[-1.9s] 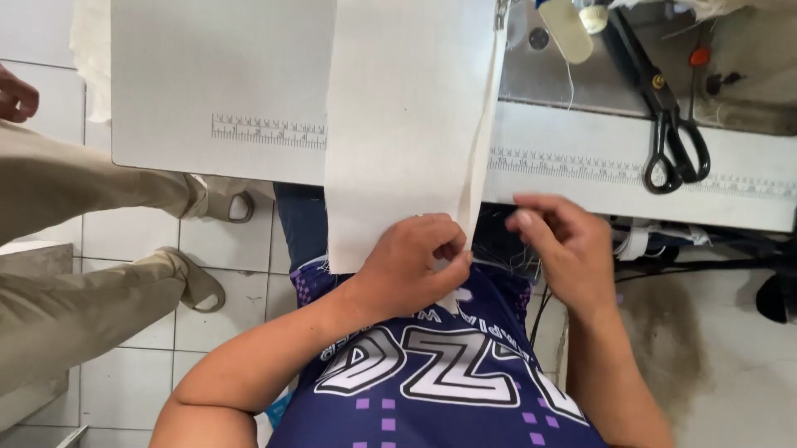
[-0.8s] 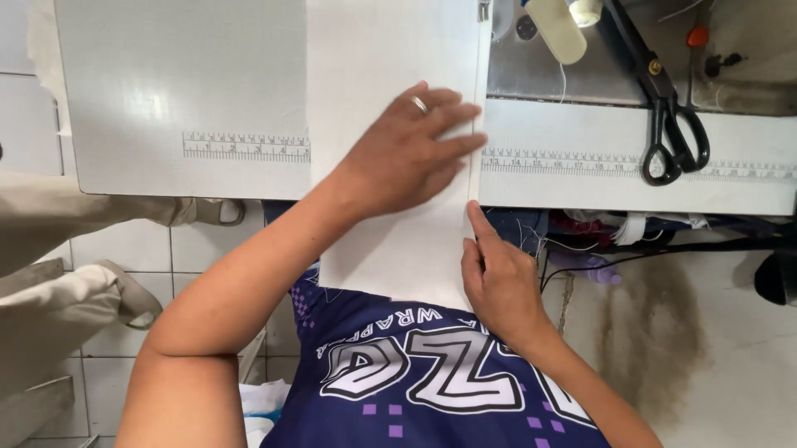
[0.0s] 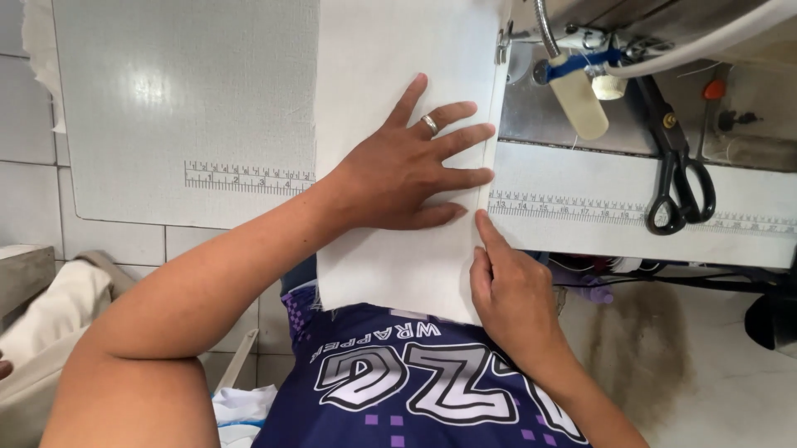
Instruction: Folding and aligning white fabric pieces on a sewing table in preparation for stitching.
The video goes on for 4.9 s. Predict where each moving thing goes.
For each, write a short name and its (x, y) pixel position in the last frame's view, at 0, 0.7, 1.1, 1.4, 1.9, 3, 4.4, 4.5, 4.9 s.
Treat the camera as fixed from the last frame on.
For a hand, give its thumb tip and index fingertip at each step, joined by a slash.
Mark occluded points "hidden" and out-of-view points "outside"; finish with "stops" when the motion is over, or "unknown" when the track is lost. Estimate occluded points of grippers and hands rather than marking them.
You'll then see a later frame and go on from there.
white fabric piece: (405, 143) (408, 116) (410, 127) (411, 130) (411, 128) (414, 119) stops
left hand: (465, 210)/(484, 180) (467, 163)/(492, 120) (469, 163)/(493, 119) (470, 163)/(493, 118) (470, 164)/(498, 115) (478, 236)/(488, 222) (478, 244)/(489, 214) (468, 246)/(486, 225) (460, 242)/(483, 240)
right hand: (482, 255)/(481, 215) (484, 232)/(500, 187) (501, 248)/(510, 229) (484, 245)/(499, 226) (488, 254)/(497, 222) (487, 268)/(483, 242) (488, 270)/(482, 262) stops

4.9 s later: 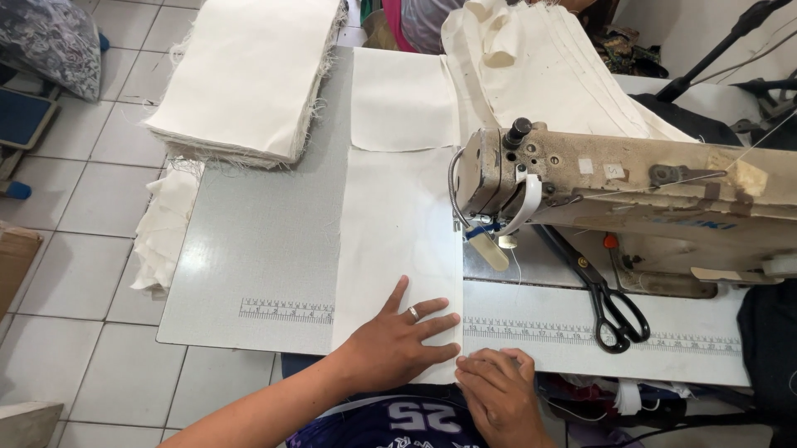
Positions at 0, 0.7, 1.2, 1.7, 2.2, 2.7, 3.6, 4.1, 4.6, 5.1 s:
white fabric piece: (400, 264) (396, 248) (395, 231) (393, 216) (390, 199) (389, 185) (369, 163) (374, 213) stops
white fabric piece: (247, 68) hidden hidden hidden hidden hidden hidden (258, 115) (255, 107) (291, 204)
left hand: (436, 354)/(452, 350) (437, 357)/(452, 343) (433, 326)/(457, 307) (434, 296)/(455, 280) (438, 269)/(450, 252) (442, 242)/(452, 207) (425, 205)/(417, 186) (270, 152)/(254, 153) (242, 126)/(245, 130) (361, 289)/(366, 289)
right hand: (457, 378)/(455, 374) (453, 359)/(455, 363) (457, 335)/(455, 330) (457, 315)/(455, 299) (456, 286)/(455, 272) (449, 263)/(455, 243) (451, 265)/(459, 244) (456, 268)/(464, 246) (456, 271)/(464, 248) (451, 284)/(436, 269)

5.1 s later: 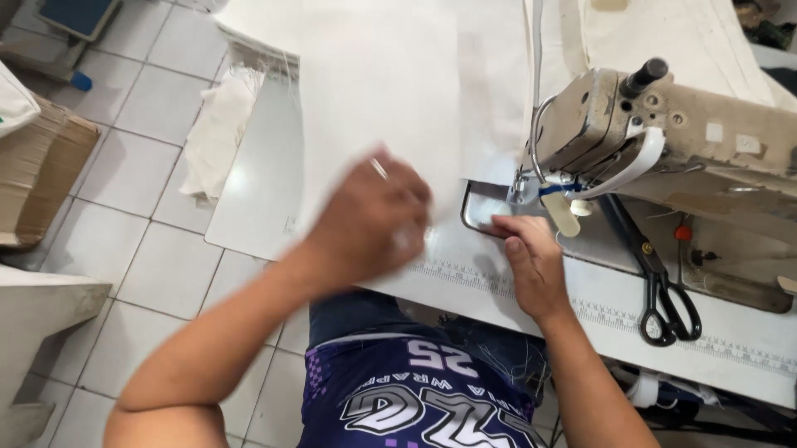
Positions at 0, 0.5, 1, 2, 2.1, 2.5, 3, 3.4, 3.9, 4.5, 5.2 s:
white fabric piece: (380, 106) (419, 234) (415, 270) (407, 258) (405, 258) (403, 264) (399, 263) (401, 269) (420, 252) (435, 252) (439, 246)
left hand: (416, 223)/(422, 224) (445, 240)/(448, 214) (440, 269)/(452, 239) (430, 189)/(421, 203) (423, 198)/(419, 206) (438, 218)/(442, 215) (425, 205)/(420, 218) (428, 200)/(415, 215) (487, 278)/(492, 232) (498, 265)/(507, 215) (507, 252)/(510, 201)
right hand: (511, 237)/(491, 221) (488, 254)/(502, 230) (482, 269)/(485, 251) (486, 284)/(467, 272) (481, 287)/(465, 274) (474, 280)/(488, 295) (476, 282)/(473, 280) (485, 294)/(467, 286) (482, 309)/(481, 305) (536, 217)/(519, 197) (535, 218)/(520, 197)

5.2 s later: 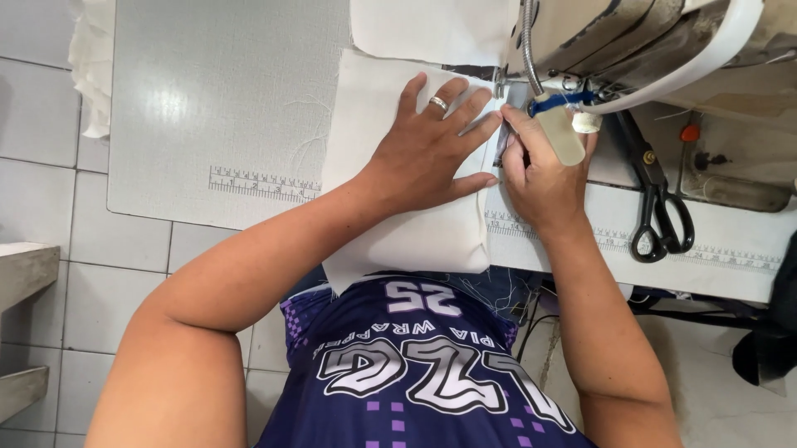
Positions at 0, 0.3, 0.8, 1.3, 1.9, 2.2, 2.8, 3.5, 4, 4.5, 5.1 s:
white fabric piece: (408, 180) (409, 177) (410, 178) (410, 179) (406, 177) (409, 178) (409, 177) (454, 217) (424, 194) (409, 214) (408, 196)
black scissors: (651, 165) (651, 165) (651, 165) (651, 165) (651, 165) (636, 146) (579, 216) (673, 195) (664, 187) stops
left hand: (491, 180)/(493, 115) (490, 167)/(494, 106) (472, 209)/(490, 129) (472, 212)/(489, 136) (473, 209)/(476, 141) (472, 162)/(466, 166) (467, 164)/(462, 164) (348, 287)/(356, 231) (481, 303)/(456, 288) (454, 309)/(430, 316) (467, 315)/(455, 315)
right hand: (525, 135)/(505, 109) (525, 137)/(506, 104) (519, 229)/(525, 201) (498, 178)/(500, 162) (526, 258)/(527, 254) (609, 139)/(641, 127) (519, 192)/(535, 194) (632, 156)/(657, 140) (452, 292)/(463, 260) (471, 335)/(468, 334) (466, 268)/(480, 246)

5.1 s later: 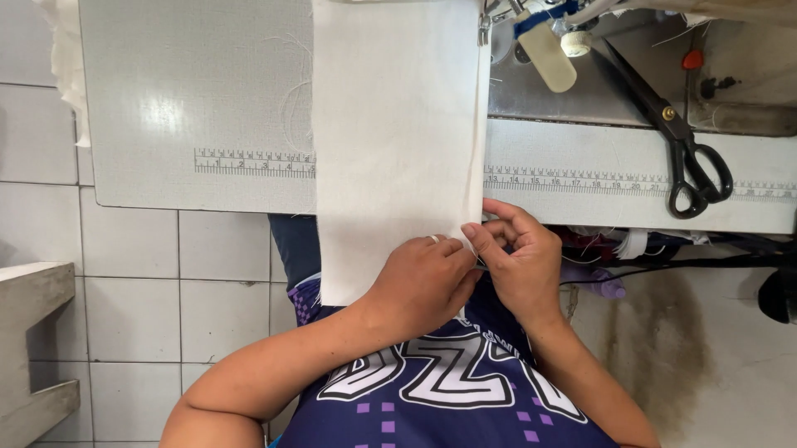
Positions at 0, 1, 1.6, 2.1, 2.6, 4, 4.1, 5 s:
white fabric piece: (398, 149) (401, 142) (397, 110) (399, 88) (403, 93) (405, 103) (401, 102) (401, 65)
left hand: (474, 273)/(462, 274) (461, 189)/(478, 171) (460, 161)/(479, 137) (465, 120)/(486, 94) (462, 116)/(486, 87) (472, 188)/(484, 172) (468, 189)/(478, 175) (460, 157)/(470, 134)
right hand: (469, 225)/(482, 202) (479, 261)/(475, 221) (481, 219)/(478, 179) (487, 177)/(482, 136) (488, 185)/(499, 158) (492, 225)/(484, 214) (487, 209)/(478, 214) (479, 164)/(473, 172)

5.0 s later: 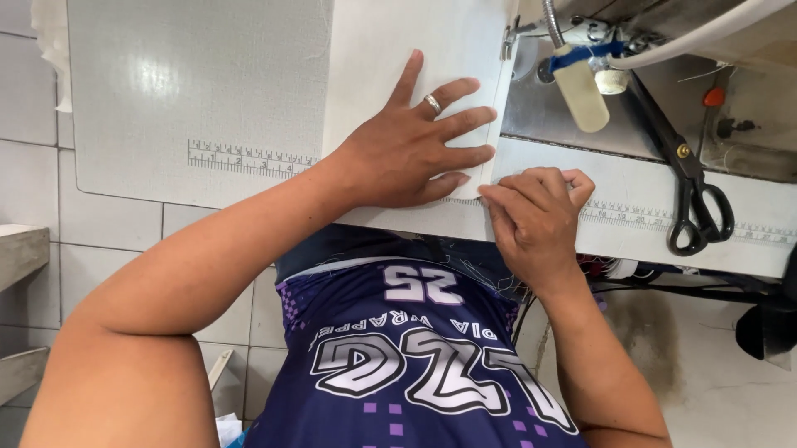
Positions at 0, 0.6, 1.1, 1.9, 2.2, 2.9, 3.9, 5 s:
white fabric piece: (417, 72) (418, 48) (422, 19) outside outside stops
left hand: (469, 177)/(484, 155) (474, 135)/(488, 122) (473, 90)/(488, 76) (478, 45)/outside (246, 48)/outside (181, 107)/(115, 55) stops
right hand: (489, 186)/(481, 194) (489, 171)/(483, 152) (498, 125)/(494, 103) (496, 112)/(510, 69) (505, 133)/(511, 106) (276, 153)/(291, 133) (310, 152)/(315, 144) (311, 159)/(317, 148)

